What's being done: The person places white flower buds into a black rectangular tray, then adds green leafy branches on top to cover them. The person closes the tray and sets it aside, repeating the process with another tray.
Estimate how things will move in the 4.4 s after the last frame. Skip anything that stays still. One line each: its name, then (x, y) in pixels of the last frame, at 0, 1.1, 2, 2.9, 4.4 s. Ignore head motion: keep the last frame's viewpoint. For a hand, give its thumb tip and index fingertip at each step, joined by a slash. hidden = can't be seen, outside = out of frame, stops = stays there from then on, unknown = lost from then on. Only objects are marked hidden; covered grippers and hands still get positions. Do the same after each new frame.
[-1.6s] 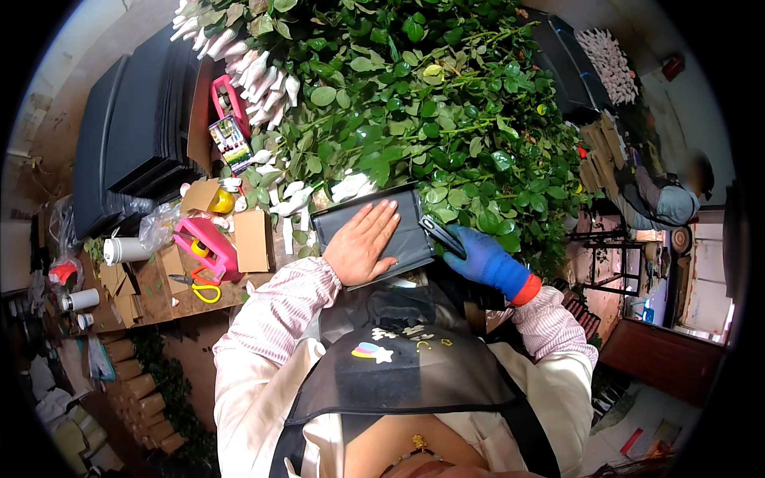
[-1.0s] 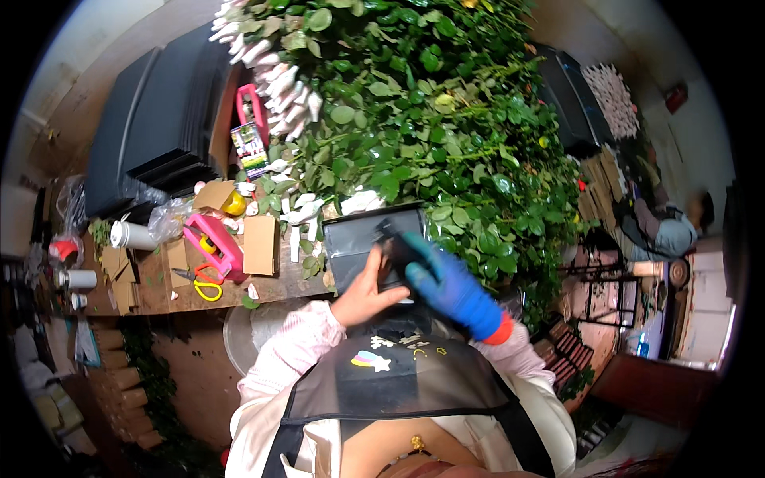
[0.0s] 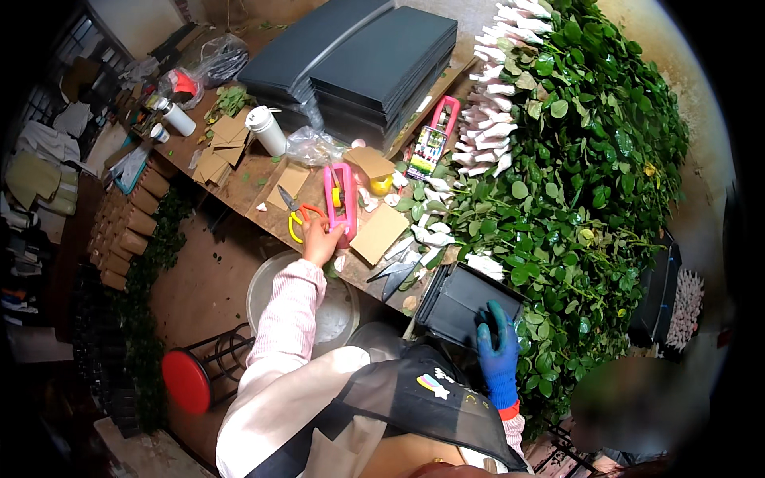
rose bundle in black wrapping: (469, 307) (469, 307) (469, 307) (469, 307) (497, 323)
left hand: (340, 223)/(327, 221) (464, 297)/(443, 297) (348, 276)/(354, 282) (504, 304)/(507, 298) (425, 275)/(432, 278)
right hand: (484, 330)/(493, 306) (497, 339)/(505, 317) (359, 282)/(354, 275) (506, 378)/(488, 371) (435, 340)/(453, 334)

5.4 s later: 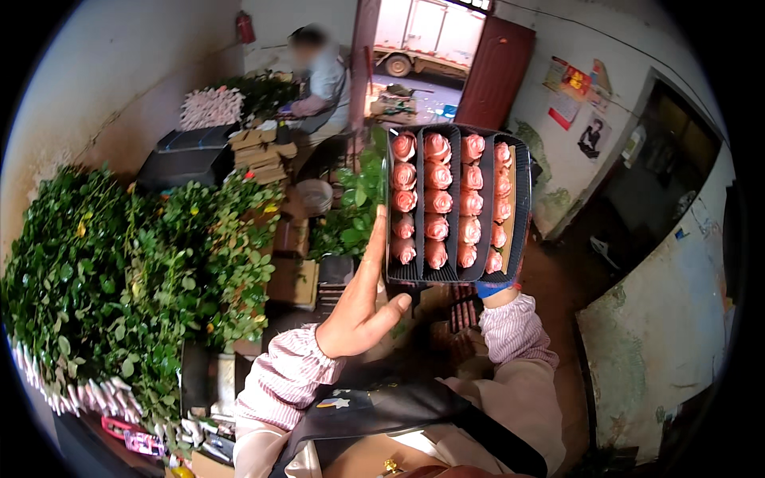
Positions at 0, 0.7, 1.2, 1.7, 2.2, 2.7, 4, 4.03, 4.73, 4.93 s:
rose bundle in black wrapping: (458, 206) (574, 232) (557, 247) (513, 352) (474, 432) (459, 429) hidden hidden hidden hidden
left hand: (400, 300)/(382, 221) (528, 308)/(534, 246) (512, 314)/(526, 263) (376, 354)/(385, 340) (367, 374)/(378, 371) (362, 374)/(370, 371) unknown
right hand: (482, 200)/(460, 186) (592, 234)/(574, 225) (576, 250)/(560, 245) (545, 349)/(538, 355) (506, 432)/(504, 438) (460, 449)/(468, 456) (237, 406)/(226, 404) (236, 407)/(225, 405) (238, 412)/(226, 411) (197, 418)/(152, 395)

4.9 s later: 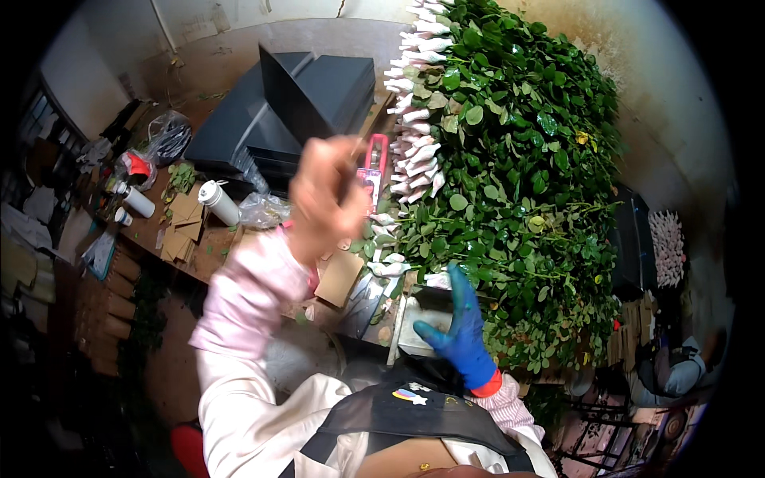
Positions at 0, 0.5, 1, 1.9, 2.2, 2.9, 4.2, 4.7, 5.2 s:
black corrugated sheet: (293, 102) (562, 327) (489, 361) (437, 328) (433, 333) (451, 304) (449, 302) (448, 315) (447, 318)
brown cardboard piece: (339, 277) (339, 277) (339, 277) (339, 277) (339, 277) (339, 277) (348, 284) (428, 321) (415, 324)
left hand: (349, 185)/(352, 155) (391, 299)/(407, 272) (439, 352)/(450, 376) (423, 342)/(430, 306) (426, 342)/(433, 307) (430, 308)/(442, 303) (407, 291)/(423, 293) (415, 341)/(425, 320) (405, 336)/(410, 328)
right hand: (420, 324)/(450, 275) (624, 307)/(633, 284) (534, 315)/(535, 303) (454, 310)/(456, 286) (431, 350)/(426, 313) (349, 286)/(340, 275) (347, 301)/(348, 301) (435, 321)/(432, 322) (421, 328)/(427, 327)

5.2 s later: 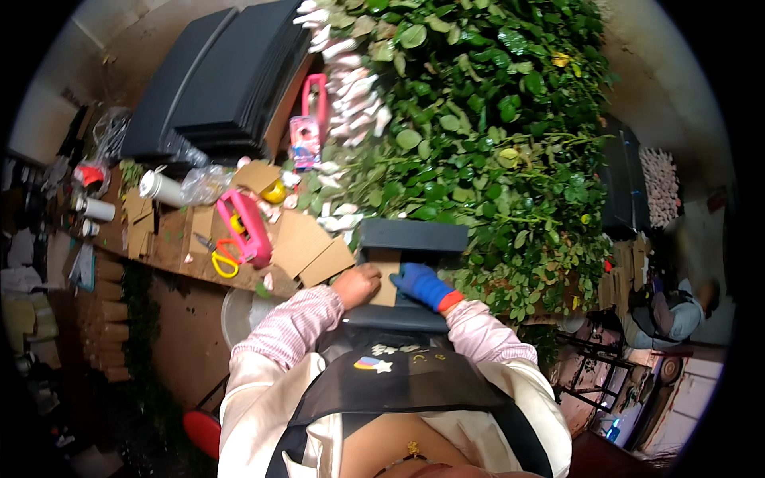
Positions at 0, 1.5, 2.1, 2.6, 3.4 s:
leafy rose with white-netted bud: hidden hidden (452, 128) (496, 144) (432, 288)
right hand: (390, 280)/(398, 277) (506, 262)/(508, 251) (522, 164)/(523, 148) (555, 200)/(561, 178) (503, 254)/(501, 242)

